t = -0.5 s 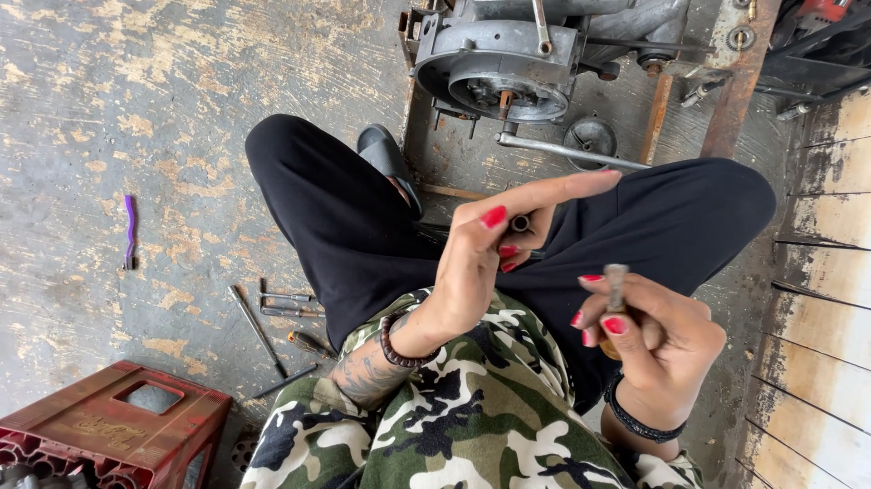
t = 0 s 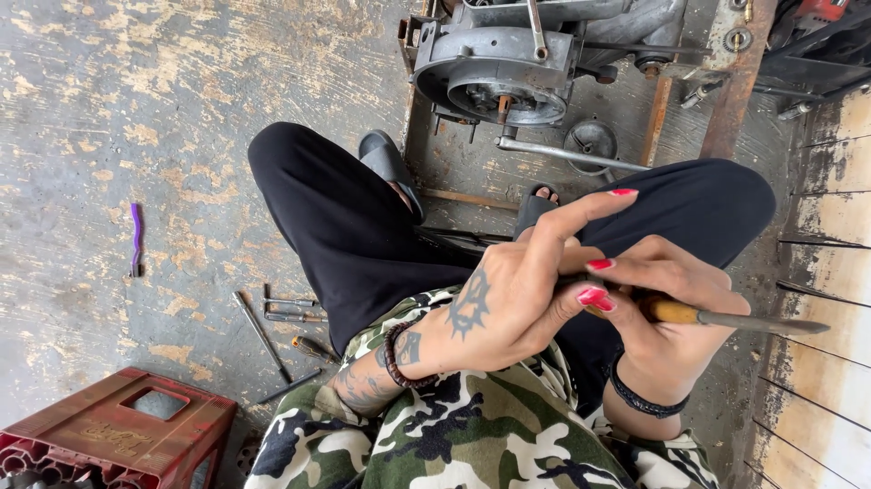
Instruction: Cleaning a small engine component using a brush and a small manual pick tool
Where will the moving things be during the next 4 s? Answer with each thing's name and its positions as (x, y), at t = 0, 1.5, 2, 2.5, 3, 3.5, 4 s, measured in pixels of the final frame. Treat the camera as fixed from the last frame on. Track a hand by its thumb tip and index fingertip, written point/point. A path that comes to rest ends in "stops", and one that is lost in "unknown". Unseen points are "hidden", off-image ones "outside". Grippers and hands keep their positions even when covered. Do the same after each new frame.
yellow-handled flat screwdriver: (714, 318) (615, 316) (623, 321) (611, 311) (607, 302) (589, 288) (582, 292)
small dark metal engine component: hidden (624, 284) (610, 289) (615, 281) (609, 261) (587, 238) (581, 238)
left hand: (596, 293)/(613, 202) (567, 314)/(609, 301) (577, 300)/(590, 278) (587, 294)/(599, 273) (575, 290)/(600, 264) (568, 273)/(577, 241) (561, 269)/(571, 236)
right hand: (591, 292)/(607, 262) (607, 320)/(596, 318) (620, 324)/(591, 313) (607, 312)/(595, 338) (604, 310)/(595, 343) (587, 288)/(573, 327) (576, 286)/(575, 340)

